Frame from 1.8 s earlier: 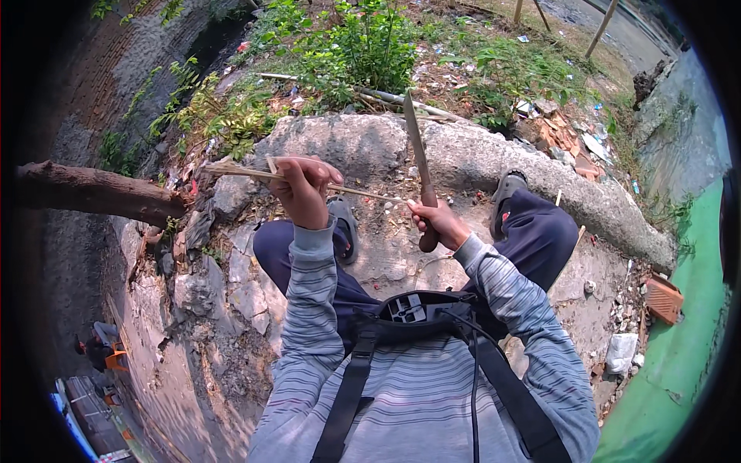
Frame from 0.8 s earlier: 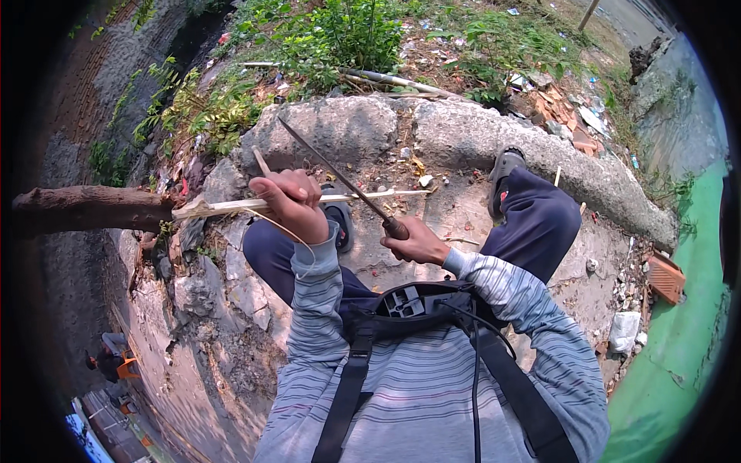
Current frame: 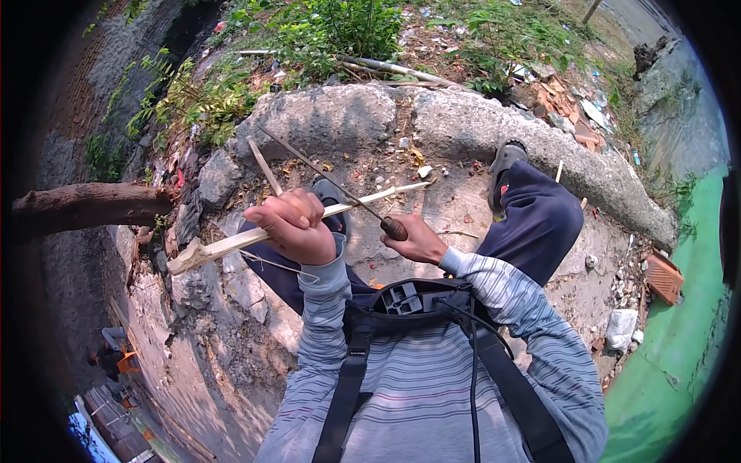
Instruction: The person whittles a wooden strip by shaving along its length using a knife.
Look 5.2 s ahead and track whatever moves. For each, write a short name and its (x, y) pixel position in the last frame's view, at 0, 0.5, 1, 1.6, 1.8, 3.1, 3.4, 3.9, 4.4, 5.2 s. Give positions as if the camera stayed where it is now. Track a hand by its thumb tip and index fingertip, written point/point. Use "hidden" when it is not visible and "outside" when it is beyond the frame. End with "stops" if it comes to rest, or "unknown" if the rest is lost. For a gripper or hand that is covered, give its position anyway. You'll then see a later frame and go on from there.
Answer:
long pale wooden strip: (298, 219) (295, 218) (293, 208) (294, 193) (293, 189) (307, 157) (308, 154) (306, 143) (315, 144) (315, 144)
long knife with brown handle: (336, 183) (346, 176) (349, 169) (354, 161) (366, 156) (383, 150) (391, 153) (392, 152) (385, 144) (391, 146)
right hand: (387, 240)/(396, 235) (390, 237)/(399, 234) (392, 229)/(400, 227) (392, 223)/(400, 220) (395, 220)/(407, 219) (400, 208)/(410, 209) stops

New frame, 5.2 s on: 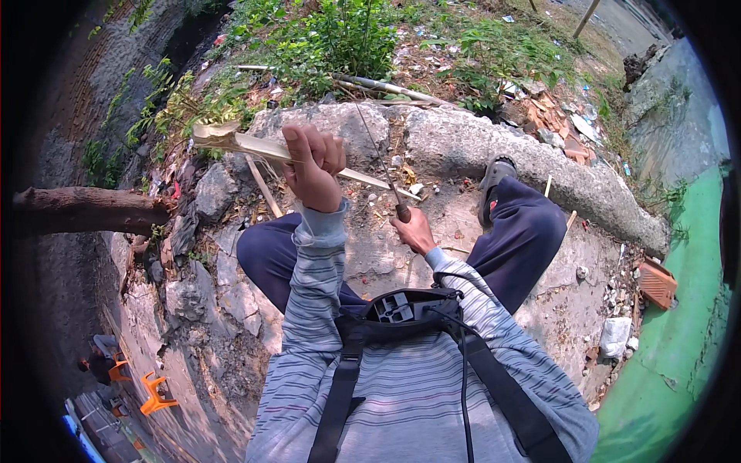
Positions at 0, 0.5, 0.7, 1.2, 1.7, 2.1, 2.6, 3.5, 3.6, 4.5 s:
long pale wooden strip: (310, 162) (310, 160) (309, 158) (306, 155) (306, 157) (323, 135) (329, 141) (320, 140) (323, 137) (332, 129)
long knife with brown handle: (382, 164) (379, 168) (367, 162) (365, 161) (381, 167) (389, 163) (386, 158) (381, 158) (381, 158) (388, 157)
left hand: (280, 131)/(315, 163) (279, 126)/(310, 158) (281, 125)/(311, 156) (280, 121)/(306, 152) (281, 122)/(308, 155) (307, 98)/(329, 135) (318, 105)/(340, 143) (306, 99)/(327, 136) (310, 97)/(330, 135) (324, 95)/(346, 133)
right hand: (392, 219)/(401, 225) (391, 219)/(398, 222) (387, 214)/(392, 211) (385, 217)/(387, 210) (394, 219)/(400, 221) (391, 217)/(399, 223) (392, 209)/(397, 211) stops

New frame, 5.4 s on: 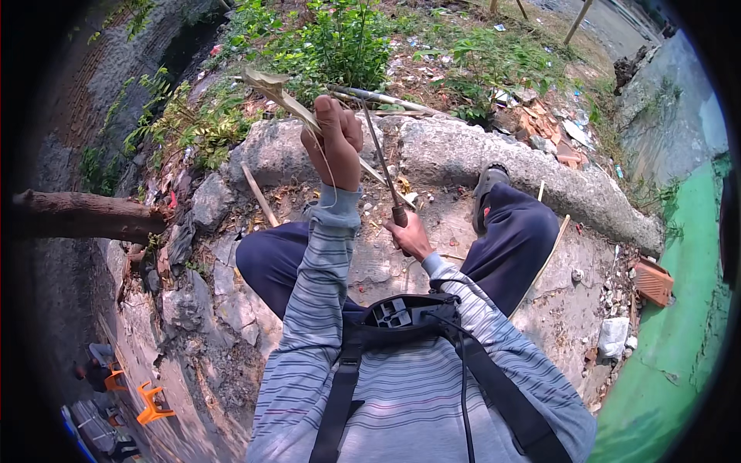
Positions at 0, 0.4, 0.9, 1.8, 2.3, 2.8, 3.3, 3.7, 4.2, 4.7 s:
long pale wooden strip: (332, 138) (316, 151) (315, 151) (321, 145) (320, 147) (315, 151) (313, 152) (311, 151) (309, 150) (306, 142)
long knife with brown handle: (383, 164) (385, 175) (366, 167) (382, 178) (374, 168) (390, 189) (384, 184) (395, 187) (384, 188) (394, 193)
left hand: (312, 101)/(331, 136) (293, 110)/(314, 144) (291, 111)/(311, 145) (302, 102)/(321, 137) (305, 107)/(322, 142) (298, 110)/(317, 145) (299, 111)/(317, 146) unknown
right hand: (383, 223)/(388, 223) (390, 232)/(397, 235) (383, 225)/(384, 218) (387, 233)/(394, 236) (378, 229)/(387, 231) (383, 235)/(393, 234) (391, 237)/(397, 239) (385, 227)/(393, 232) (390, 237)/(397, 240) (386, 235)/(394, 235)

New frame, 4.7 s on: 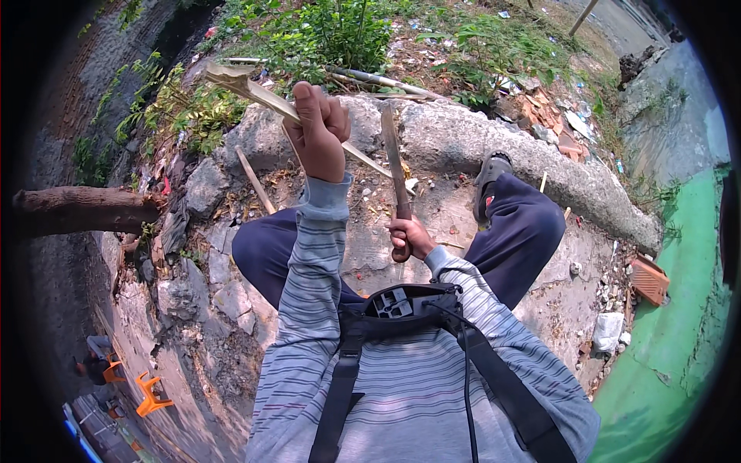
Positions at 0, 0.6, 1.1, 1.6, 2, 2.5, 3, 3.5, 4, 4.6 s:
long pale wooden strip: (313, 128) (323, 131) (323, 135) (335, 140) (321, 139) (322, 136) (318, 141) (304, 131) (280, 145) (289, 210)
long knife with brown handle: (398, 182) (386, 171) (391, 167) (392, 172) (402, 181) (378, 161) (420, 204) (423, 218) (412, 166) (359, 179)
left hand: (298, 86)/(318, 125) (308, 93)/(328, 132) (309, 91)/(326, 130) (324, 95)/(338, 135) (307, 98)/(327, 137) (309, 94)/(329, 134) (304, 102)/(326, 139) (277, 81)/(298, 106) (239, 103)/(264, 132) (248, 184)/(282, 208)
right hand: (389, 224)/(397, 225) (394, 227)/(402, 229) (393, 227)/(401, 228) (398, 228)/(404, 231) (392, 224)/(400, 224) (392, 222)/(398, 221) (410, 233)/(412, 236) (415, 238)/(419, 241) (402, 209)/(409, 218) (380, 239)/(389, 239)

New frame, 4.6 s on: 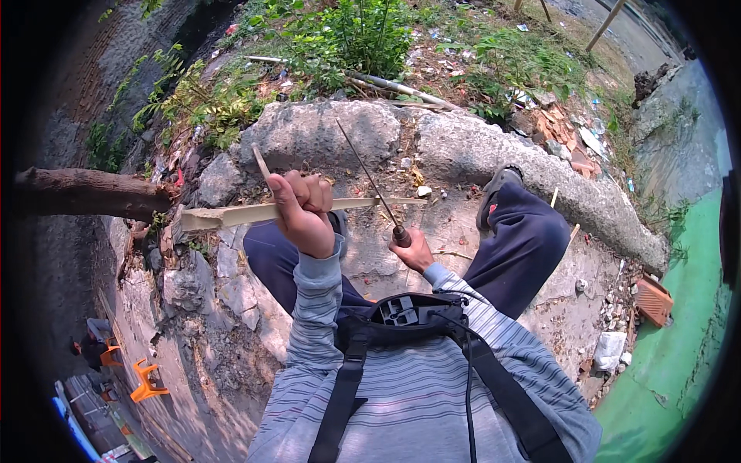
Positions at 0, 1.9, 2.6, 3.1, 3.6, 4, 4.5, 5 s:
long pale wooden strip: (304, 208) hidden (311, 205) (316, 207) (311, 209) (315, 211) (315, 204) (321, 205)
long knife with brown handle: (373, 184) (398, 195) (384, 183) (391, 182) (394, 185) (415, 201) (396, 179) (389, 179)
right hand: (391, 244)/(399, 245) (401, 240)/(411, 240) (400, 239)/(409, 238) (401, 239)/(411, 238) (403, 238)/(412, 240) (413, 239)/(421, 242) (402, 239)/(408, 241) (400, 238)/(409, 238)

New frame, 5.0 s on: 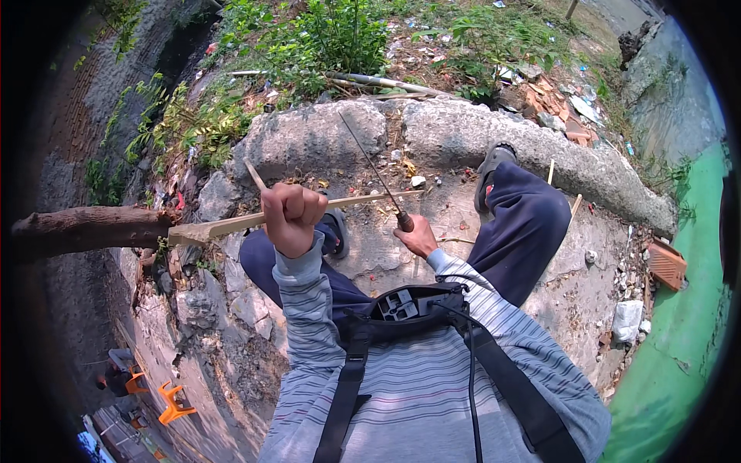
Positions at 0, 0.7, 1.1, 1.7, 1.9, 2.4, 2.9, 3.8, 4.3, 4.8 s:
long knife with brown handle: (377, 174) (375, 172) (378, 169) (379, 170) (381, 171) (373, 175) (387, 171) (396, 183) (384, 167) (392, 173)
left hand: (254, 192)/(284, 219) (253, 194)/(284, 221) (264, 200)/(291, 225) (269, 206)/(293, 230) (274, 207)/(295, 222) (250, 187)/(285, 212) (256, 198)/(298, 211) (248, 192)/(289, 204) (243, 194)/(287, 209) (250, 196)/(293, 211)

